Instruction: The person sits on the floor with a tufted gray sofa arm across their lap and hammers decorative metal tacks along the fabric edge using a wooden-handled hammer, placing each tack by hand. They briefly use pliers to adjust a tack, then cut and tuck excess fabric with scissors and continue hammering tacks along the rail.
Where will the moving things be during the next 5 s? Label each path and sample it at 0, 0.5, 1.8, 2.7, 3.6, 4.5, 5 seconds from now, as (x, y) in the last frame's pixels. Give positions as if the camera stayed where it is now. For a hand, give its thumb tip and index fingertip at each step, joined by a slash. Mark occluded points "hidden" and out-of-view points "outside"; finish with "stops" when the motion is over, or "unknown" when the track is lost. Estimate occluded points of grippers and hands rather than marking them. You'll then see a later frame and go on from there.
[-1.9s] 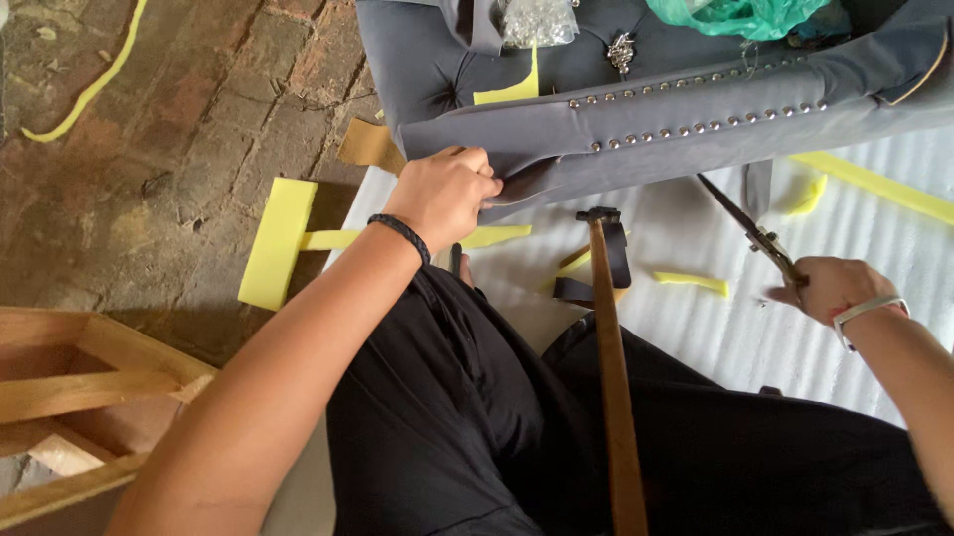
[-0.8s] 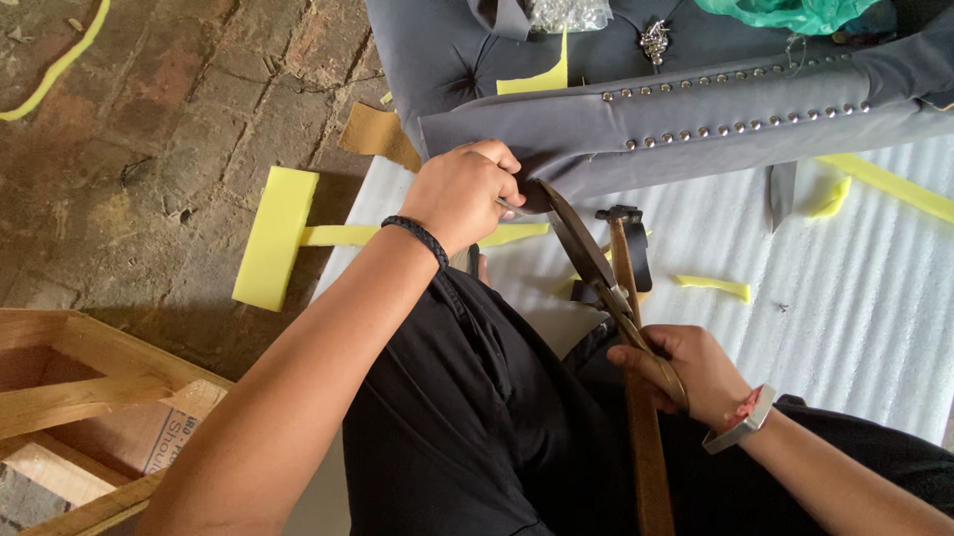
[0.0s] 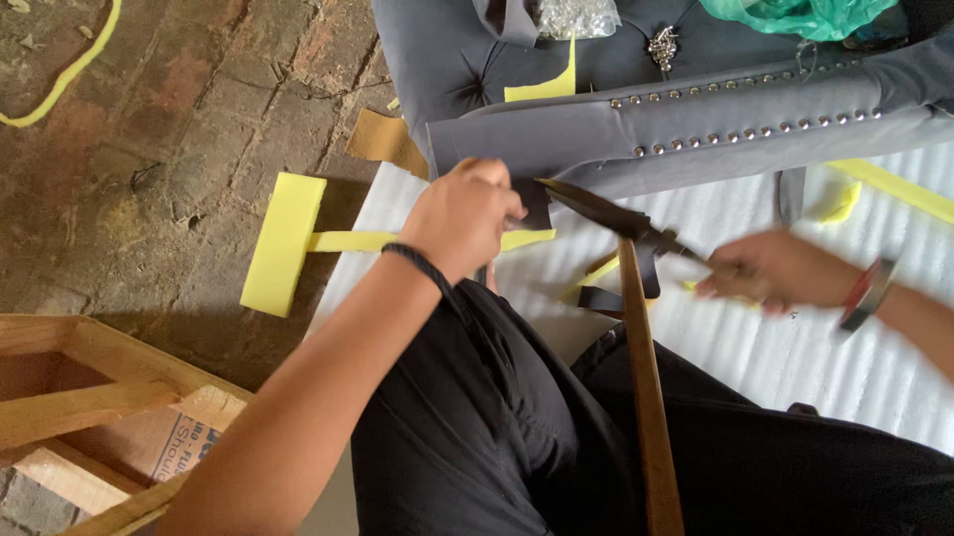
large brass-handled scissors: (663, 241) (689, 156) (547, 274) (552, 260) (383, 229) (549, 26) (530, 32)
left hand: (504, 226)/(515, 221) (493, 267)/(495, 269) (466, 277)/(475, 277) (483, 125)/(484, 118) (482, 92)/(469, 81) (500, 112)/(485, 94) (471, 124)/(461, 105)
right hand: (696, 288)/(712, 299) (784, 185)/(802, 158) (576, 325)/(608, 338) (566, 296)/(579, 337) (414, 249)/(402, 307) (564, 111)/(614, 99) (548, 123)/(595, 90)

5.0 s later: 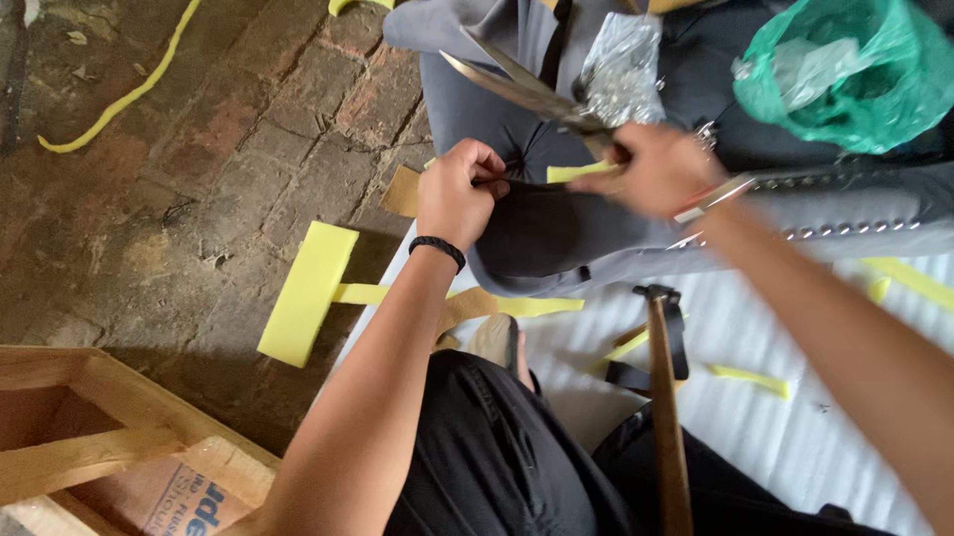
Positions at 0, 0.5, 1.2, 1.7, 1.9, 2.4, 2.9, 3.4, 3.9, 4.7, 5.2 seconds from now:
large brass-handled scissors: (581, 119) (607, 150) (583, 146) (655, 400) (654, 422) (778, 369) (824, 424) stops
tufted gray sofa arm: (701, 141) (701, 141) (701, 141) (701, 141) (701, 141) (701, 141) (695, 143) (716, 164) (712, 174) (757, 228) (752, 233)
small gray fabric scrap: hidden (527, 190) (507, 173) (405, 162) stops
left hand: (506, 187)/(498, 170) (504, 179)/(492, 169) (486, 169)/(481, 162) (513, 244)/(494, 268) (517, 240)/(505, 252) (494, 211)/(480, 208) (502, 128)/(478, 167) (522, 211)/(490, 233) (581, 243)/(551, 241) (620, 271)/(626, 249) (603, 304)/(626, 309)
right hand: (581, 192)/(628, 165) (691, 197)/(703, 161) (681, 190)/(704, 157) (704, 459)/(702, 444) (691, 498)/(702, 489) (810, 420)/(818, 404) (728, 220)/(747, 253) (758, 221)/(767, 239) (731, 374)/(734, 359) (616, 365)/(646, 312) (657, 345)/(654, 327)

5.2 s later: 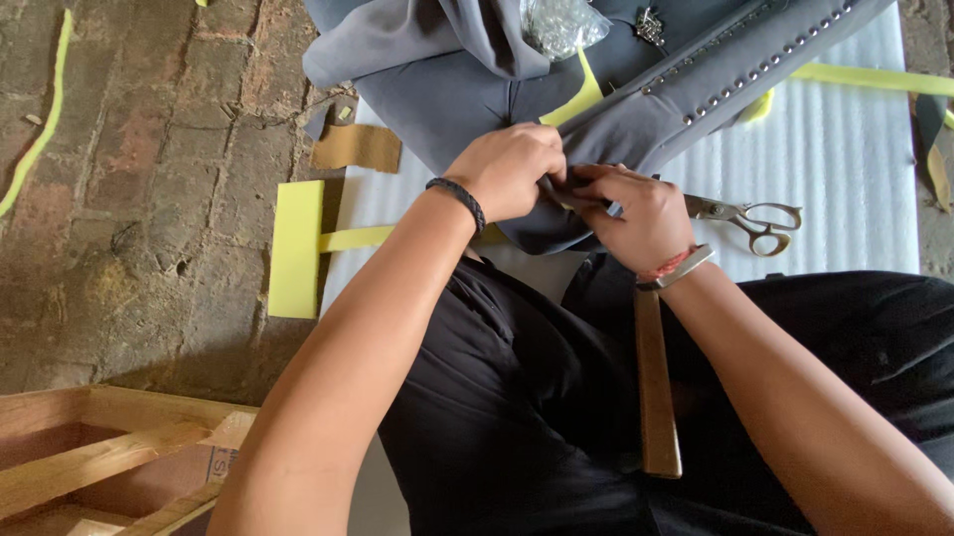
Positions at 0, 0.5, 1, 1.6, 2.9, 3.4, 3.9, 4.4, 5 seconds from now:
left hand: (534, 186)/(555, 184) (541, 196)/(564, 180) (547, 195)/(563, 175) (541, 134)/(526, 128) (540, 192)/(538, 180) (539, 195)/(540, 190) (549, 190)/(554, 181) (547, 189)/(547, 192) (527, 232)/(519, 230)
right hand: (588, 203)/(580, 188) (563, 218)/(582, 185) (595, 217)/(584, 182) (598, 160)/(611, 144) (571, 217)/(573, 189) (584, 204)/(572, 186) (585, 205)/(576, 185) (585, 214)/(585, 208) (586, 252)/(556, 213)

